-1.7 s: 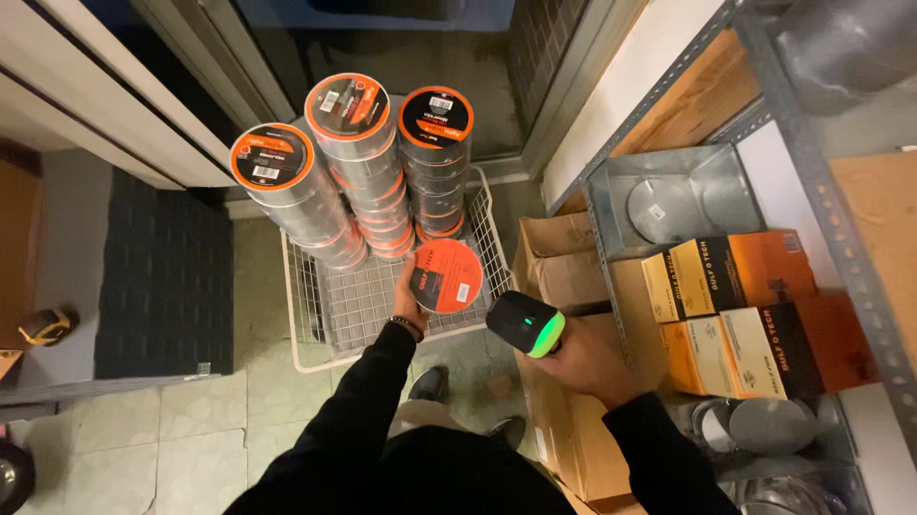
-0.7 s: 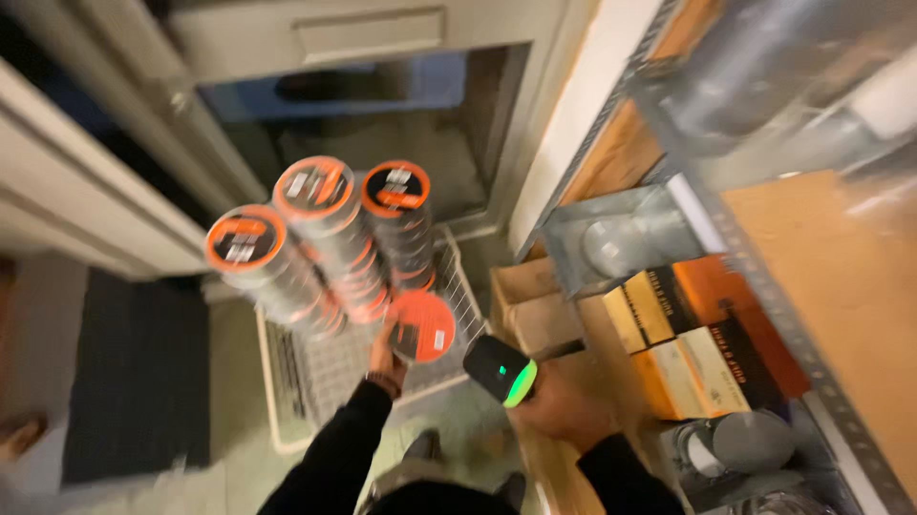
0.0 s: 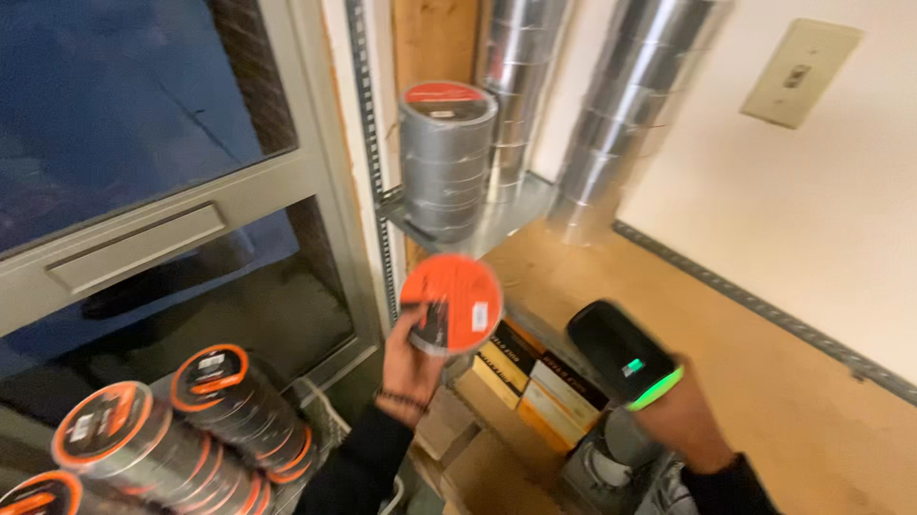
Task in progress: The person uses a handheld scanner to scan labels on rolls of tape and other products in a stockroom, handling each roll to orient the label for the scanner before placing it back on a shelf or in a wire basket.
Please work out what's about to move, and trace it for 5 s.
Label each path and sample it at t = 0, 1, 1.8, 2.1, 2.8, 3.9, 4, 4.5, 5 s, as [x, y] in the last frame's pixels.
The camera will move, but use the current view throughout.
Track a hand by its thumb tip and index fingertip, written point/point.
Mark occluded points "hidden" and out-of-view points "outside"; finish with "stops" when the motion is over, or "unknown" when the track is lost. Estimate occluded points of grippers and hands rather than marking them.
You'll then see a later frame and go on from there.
black and green barcode scanner: [625, 355] [706, 306] [710, 317] [709, 321] [705, 322] [433, 439] [399, 454] [258, 493] [245, 499]
foil tape roll with orange label: [450, 305] outside outside outside outside hidden hidden hidden hidden
foil tape roll with black and orange label: [39, 499] [39, 499] [39, 499] [39, 499] [39, 499] [39, 499] [39, 499] [39, 499] [52, 513]
left hand: [425, 310]/[432, 292] outside outside outside [680, 45]/outside [233, 500]/[240, 491] outside outside [93, 505]/outside
right hand: [614, 395]/[620, 374] [706, 330]/[709, 320] [709, 344]/[712, 331] [708, 346]/[710, 331] [702, 346]/[714, 345] [452, 466]/[450, 428] [414, 486]/[416, 450] outside outside

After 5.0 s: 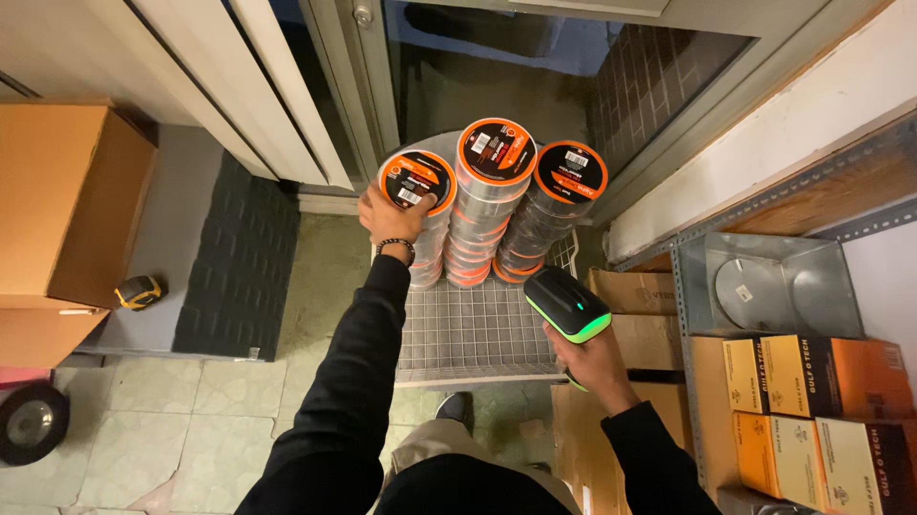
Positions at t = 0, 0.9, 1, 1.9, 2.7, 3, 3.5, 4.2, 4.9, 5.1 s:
black and green barcode scanner: [567, 305] [551, 300] [548, 298] [503, 321] [509, 326] [538, 329] [733, 377] outside outside outside
foil tape roll with black and orange label: [417, 183] [409, 196] [407, 198] [391, 239] [398, 246] [433, 247] [677, 250] outside outside outside
left hand: [434, 198]/[385, 186] [435, 232]/[377, 172] [435, 227]/[368, 180] [341, 239]/[385, 221] [342, 245]/[389, 223] [422, 263]/[426, 232] [671, 290]/[664, 245] outside outside outside
right hand: [546, 325]/[559, 352] [531, 325]/[542, 344] [529, 324]/[541, 347] [484, 348]/[500, 340] [491, 353]/[502, 321] [523, 364]/[532, 353] [698, 408]/[729, 391] outside outside outside

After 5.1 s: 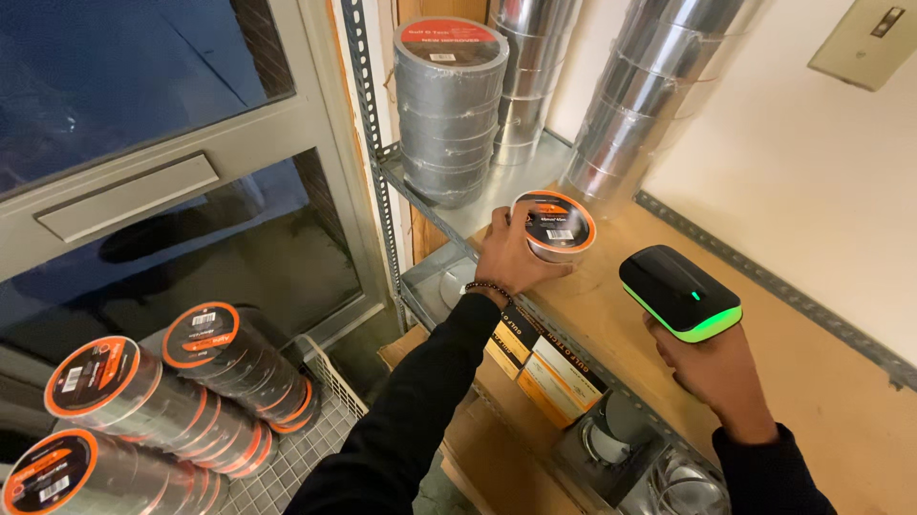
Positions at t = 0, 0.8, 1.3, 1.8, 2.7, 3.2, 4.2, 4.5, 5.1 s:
black and green barcode scanner: [681, 295] [621, 306] [361, 380] [175, 469] [164, 489] [124, 511] outside outside [292, 401]
foil tape roll with black and orange label: [53, 473] [53, 473] [53, 473] [63, 469] [51, 483] outside outside outside [66, 397]
left hand: [572, 272]/[538, 212] [481, 269]/[460, 289] [130, 395]/[105, 449] [93, 475]/[14, 483] [107, 484]/[2, 511] outside outside outside outside/[56, 380]
right hand: [649, 324]/[667, 337] [597, 343]/[611, 355] [348, 424]/[379, 435] [166, 509]/[195, 514] outside outside/[130, 514] outside outside [280, 448]/[297, 453]

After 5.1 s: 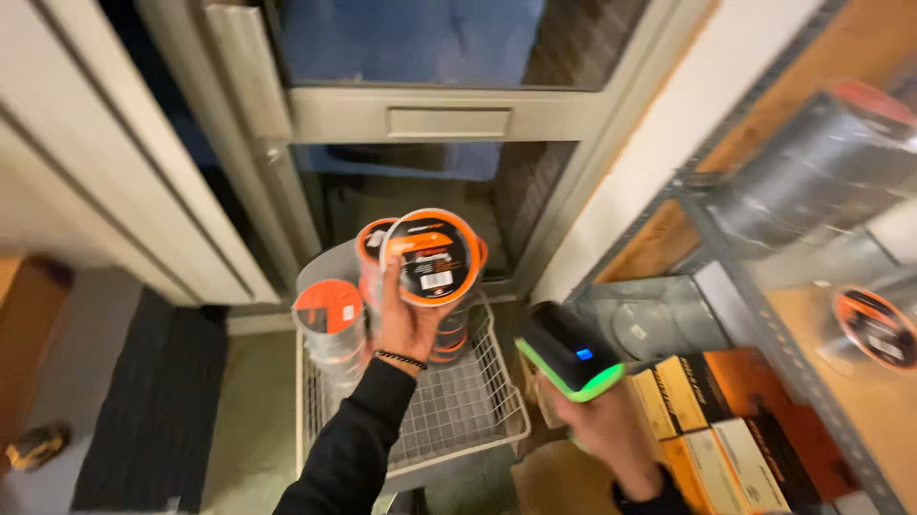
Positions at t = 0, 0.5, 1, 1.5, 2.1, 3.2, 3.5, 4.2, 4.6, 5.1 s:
black and green barcode scanner: [570, 352] outside outside outside outside [605, 308] [492, 316] [437, 321] [435, 323] [427, 330]
foil tape roll with black and orange label: [431, 257] [748, 231] outside outside outside hidden hidden hidden hidden hidden
left hand: [396, 258]/[422, 241] [695, 246]/[692, 219] [907, 332]/[855, 262] [903, 371]/[866, 293] [912, 381]/[879, 282] [373, 267]/[379, 284] [322, 308]/[296, 313] [351, 347]/[308, 290] [337, 343]/[317, 328] [309, 326]/[303, 328]
right hand: [544, 383]/[557, 395] [889, 418]/[874, 417] outside outside outside [583, 331]/[585, 343] [475, 343]/[490, 360] [421, 346]/[439, 368] [423, 347]/[439, 367] [418, 354]/[439, 377]

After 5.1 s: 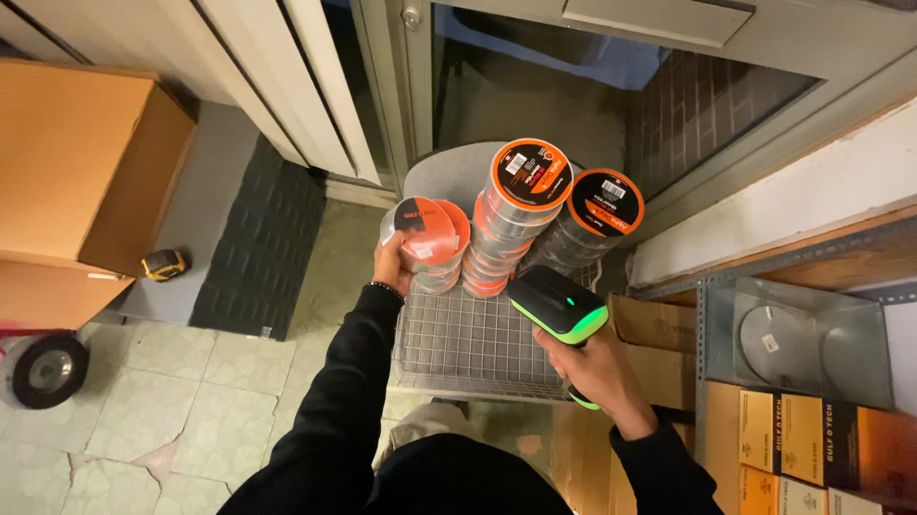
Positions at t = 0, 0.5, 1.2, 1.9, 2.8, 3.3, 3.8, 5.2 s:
black and green barcode scanner: [557, 306] [534, 314] [526, 338] [621, 355] outside outside outside outside
foil tape roll with orange label: [421, 230] [412, 231] [428, 240] [484, 238] outside outside outside outside
left hand: [412, 233]/[404, 231] [357, 223]/[396, 209] [374, 230]/[409, 218] [426, 224]/[467, 208] outside outside outside outside
right hand: [538, 330]/[556, 365] [515, 347]/[534, 331] [511, 374]/[532, 336] [595, 388]/[601, 396] outside outside outside outside

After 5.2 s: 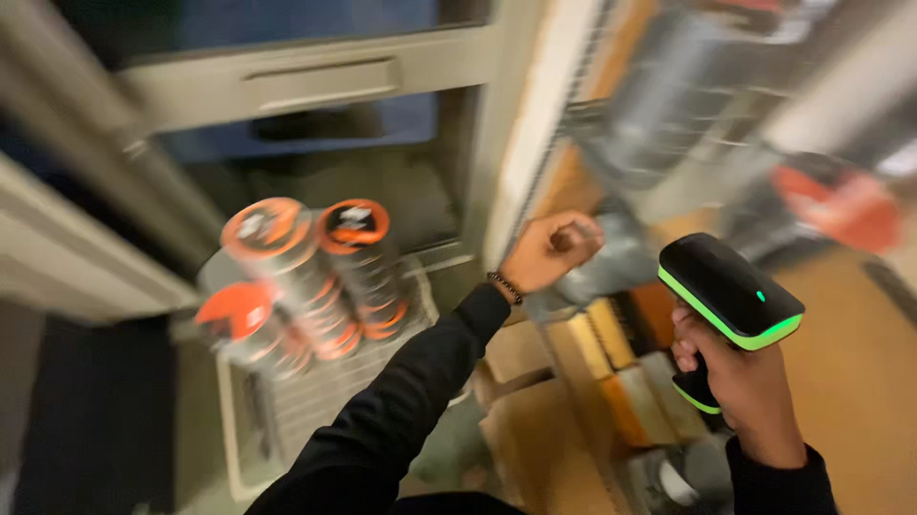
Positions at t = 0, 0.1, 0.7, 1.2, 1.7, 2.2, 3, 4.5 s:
black and green barcode scanner: [729, 295] [647, 287] [329, 332] [281, 333] [259, 312] [244, 319] [249, 319] [402, 306]
foil tape roll with orange label: [236, 313] [236, 313] [236, 313] [241, 317] [254, 311] [260, 315] [265, 316] [290, 280]
left hand: [598, 244]/[599, 240] [518, 255]/[521, 255] [228, 314]/[234, 329] [259, 322]/[224, 343] [262, 329]/[224, 328] [243, 336]/[229, 319] [249, 336]/[237, 330] [237, 274]/[258, 260]
right hand: [677, 319]/[674, 317] [608, 311]/[606, 308] [321, 363]/[343, 380] [271, 360]/[292, 375] [246, 336]/[278, 325] [236, 339]/[255, 330] [239, 337]/[261, 325] [383, 337]/[400, 354]

